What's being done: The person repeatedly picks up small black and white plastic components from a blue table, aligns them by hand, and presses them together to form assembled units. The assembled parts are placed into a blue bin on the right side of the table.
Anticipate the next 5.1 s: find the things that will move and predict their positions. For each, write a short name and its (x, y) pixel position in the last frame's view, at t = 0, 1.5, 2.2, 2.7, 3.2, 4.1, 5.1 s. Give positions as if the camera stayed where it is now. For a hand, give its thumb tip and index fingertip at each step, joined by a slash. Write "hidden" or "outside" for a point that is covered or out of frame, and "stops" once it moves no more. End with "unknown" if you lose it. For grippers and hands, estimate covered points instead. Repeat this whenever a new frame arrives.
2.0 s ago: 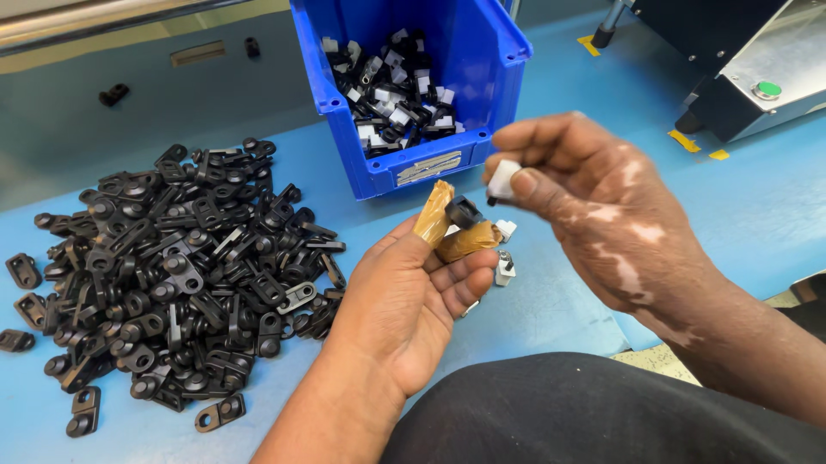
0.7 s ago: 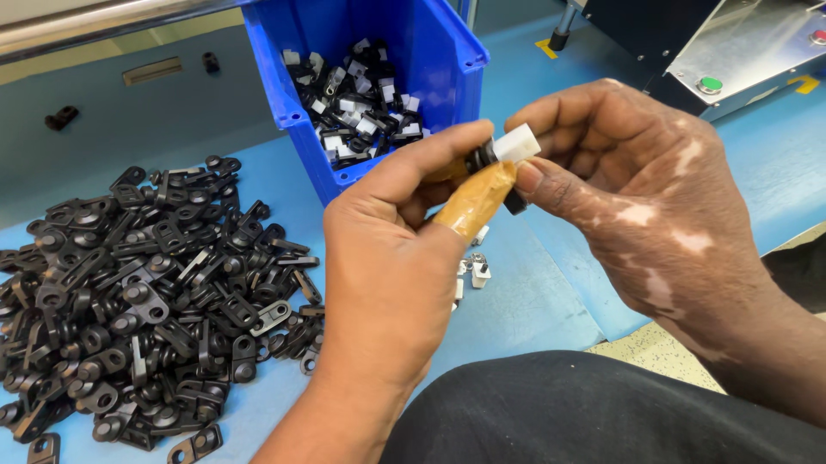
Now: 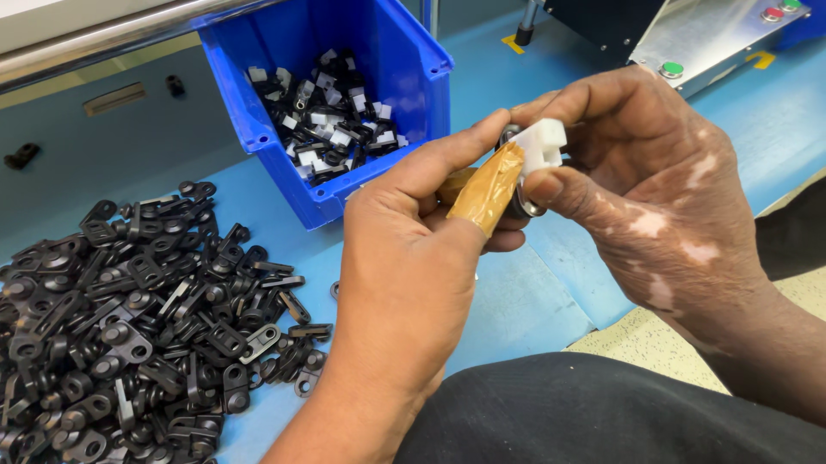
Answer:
black oval plastic base: (519, 191) (504, 185) (516, 163) (513, 207) (525, 178) (462, 177) (443, 270)
white plastic clip with metal tab: (542, 142) (525, 146) (542, 107) (549, 142) (586, 155) (502, 161) (461, 266)
left hand: (496, 190)/(506, 118) (470, 134)/(501, 155) (490, 155)/(484, 77) (509, 140)/(479, 115) (506, 148)/(496, 139) (453, 104)/(393, 45) (385, 226)/(389, 194)
right hand: (537, 183)/(548, 121) (537, 179)/(527, 129) (541, 156)/(540, 82) (537, 185)/(575, 119) (563, 189)/(607, 124) (476, 205)/(489, 122) (469, 295)/(459, 232)

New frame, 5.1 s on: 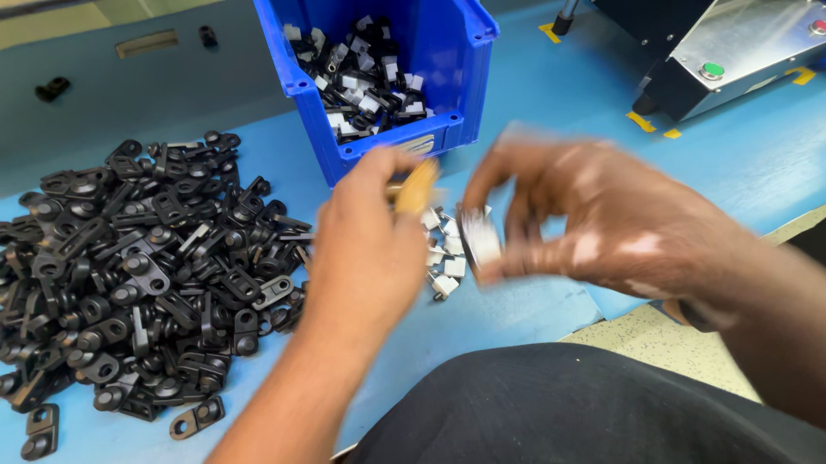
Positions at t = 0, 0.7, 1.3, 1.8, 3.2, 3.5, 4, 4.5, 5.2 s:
black oval plastic base: hidden hidden (449, 223) (405, 245) (261, 241) (195, 193) (238, 210) (255, 228) (186, 227)
white plastic clip with metal tab: hidden hidden hidden (460, 205) (251, 201) (232, 147) (239, 174) (260, 192) (192, 185)
left hand: (415, 196)/(421, 167) (367, 279)/(374, 262) (425, 208)/(441, 200) (377, 257)/(392, 231) (209, 247)/(223, 220) (206, 217)/(158, 155) (199, 214)/(206, 193) (213, 228)/(215, 202) (106, 190)/(155, 181)
right hand: (486, 267)/(483, 209) (487, 224)/(480, 213) (467, 216)/(462, 202) (466, 210)/(471, 194) (276, 222)/(241, 203) (245, 168)/(228, 139) (269, 211)/(223, 158) (280, 218)/(267, 169) (177, 236)/(196, 147)

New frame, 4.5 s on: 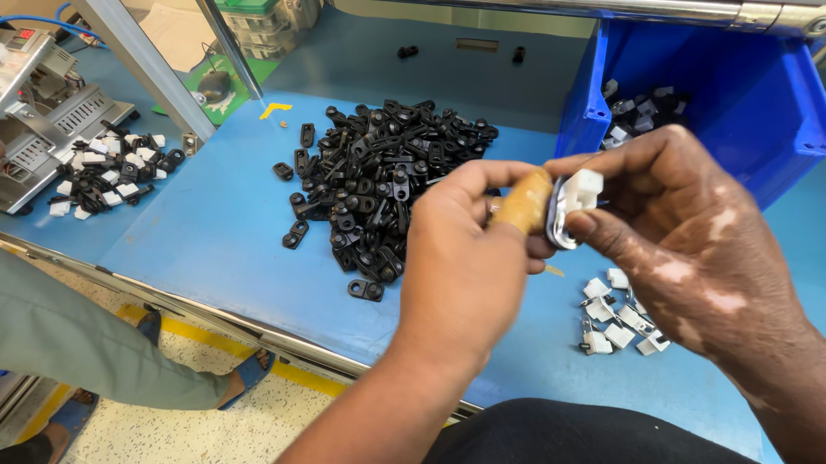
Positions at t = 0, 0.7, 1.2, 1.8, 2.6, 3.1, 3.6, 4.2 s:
black oval plastic base: (555, 215) (545, 189) (560, 164) (521, 142) (487, 203) (537, 174) (653, 208) (701, 221)
white plastic clip with metal tab: (580, 193) (588, 167) (613, 154) (570, 151) (514, 222) (528, 229) (659, 222) (703, 245)
left hand: (536, 199)/(542, 183) (522, 144)/(529, 151) (532, 138)/(527, 118) (492, 138)/(489, 118) (465, 181)/(468, 148) (503, 229)/(489, 180) (579, 181)/(604, 174) (654, 209)/(700, 230)
right hand: (579, 219)/(591, 181) (557, 192)/(606, 145) (553, 173)/(571, 144) (532, 176)/(535, 138) (497, 257)/(533, 208) (481, 269)/(541, 193) (621, 269)/(725, 175) (682, 275)/(749, 192)

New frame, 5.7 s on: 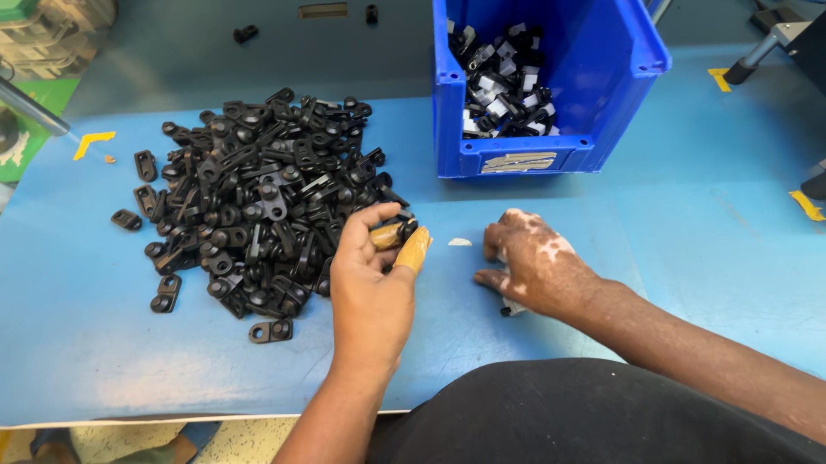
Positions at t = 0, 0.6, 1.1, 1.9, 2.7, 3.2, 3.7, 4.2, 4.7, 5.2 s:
black oval plastic base: (407, 231) (423, 301) (423, 334) (387, 339) (407, 339) (410, 335) (412, 341) (416, 324) (422, 273) (334, 308)
white plastic clip with metal tab: hidden (504, 239) (448, 312) (446, 307) (451, 311) (443, 319) (445, 318) (438, 309) (434, 242) (350, 305)
left hand: (417, 249)/(407, 218) (402, 299)/(418, 271) (411, 319)/(422, 304) (370, 329)/(386, 314) (381, 336)/(400, 317) (389, 329)/(399, 310) (394, 334)/(406, 314) (400, 309)/(405, 291) (397, 250)/(414, 241) (316, 321)/(346, 310)
right hand: (481, 279)/(498, 258) (495, 248)/(492, 231) (448, 326)/(448, 306) (449, 319)/(441, 298) (454, 321)/(447, 299) (444, 329)/(438, 309) (445, 328)/(441, 310) (436, 317)/(436, 300) (435, 260)/(435, 230) (366, 315)/(344, 298)

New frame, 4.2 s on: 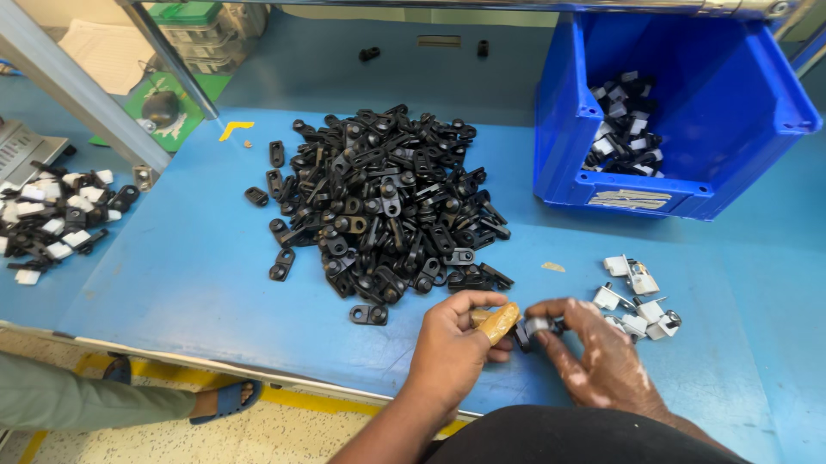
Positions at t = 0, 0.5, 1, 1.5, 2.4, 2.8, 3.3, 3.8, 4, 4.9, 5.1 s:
black oval plastic base: (520, 335) (552, 284) (466, 301) (526, 331) (522, 251) (466, 291) (464, 302) (479, 294) (490, 293) (509, 281) (519, 266)
white plastic clip with metal tab: (538, 326) (564, 259) (493, 300) (507, 285) (524, 219) (450, 257) (452, 265) (473, 256) (491, 257) (535, 252) (551, 229)
left hand: (507, 318)/(511, 302) (535, 259)/(545, 255) (449, 310)/(474, 306) (498, 323)/(492, 290) (513, 271)/(513, 214) (436, 287)/(427, 251) (434, 301)/(427, 257) (446, 304)/(428, 242) (460, 294)/(440, 259) (482, 274)/(459, 244) (485, 253)/(463, 233)
right hand: (536, 333)/(536, 317) (566, 275)/(564, 248) (505, 311)/(490, 292) (521, 305)/(499, 283) (537, 239)/(531, 223) (540, 153)/(525, 132) (499, 274)/(471, 242) (492, 279)/(456, 247) (509, 283)/(490, 243) (525, 281)/(547, 223) (537, 264)/(566, 203)

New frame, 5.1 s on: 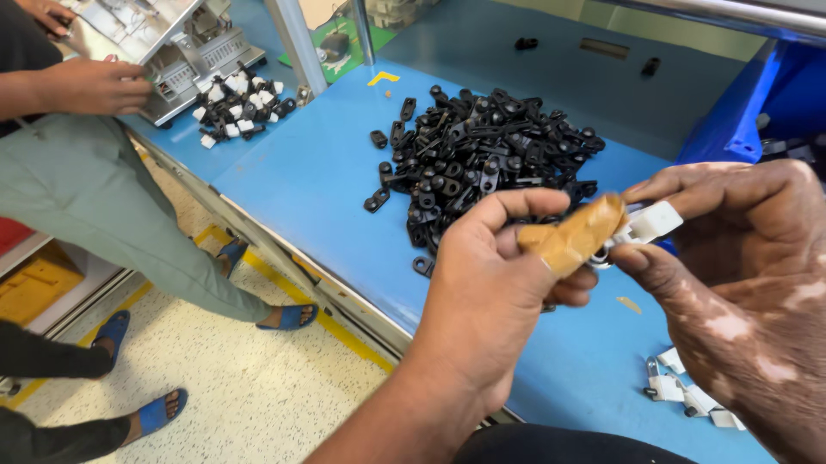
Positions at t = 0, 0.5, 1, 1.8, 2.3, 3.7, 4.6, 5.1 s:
black oval plastic base: (603, 251) (609, 191) (619, 173) hidden hidden (819, 303) outside outside
white plastic clip with metal tab: (652, 223) (677, 178) (689, 172) (744, 148) (730, 200) (818, 290) outside outside
left hand: (574, 227)/(559, 208) (586, 155)/(571, 149) (590, 151)/(573, 125) (671, 131)/(657, 54) (727, 137)/(714, 90) (760, 249)/(791, 282) outside (724, 253)/(723, 243)
right hand: (622, 252)/(680, 202) (630, 209)/(657, 164) (635, 185)/(655, 156) (698, 166)/(759, 122) (703, 223)/(785, 169) outside outside outside

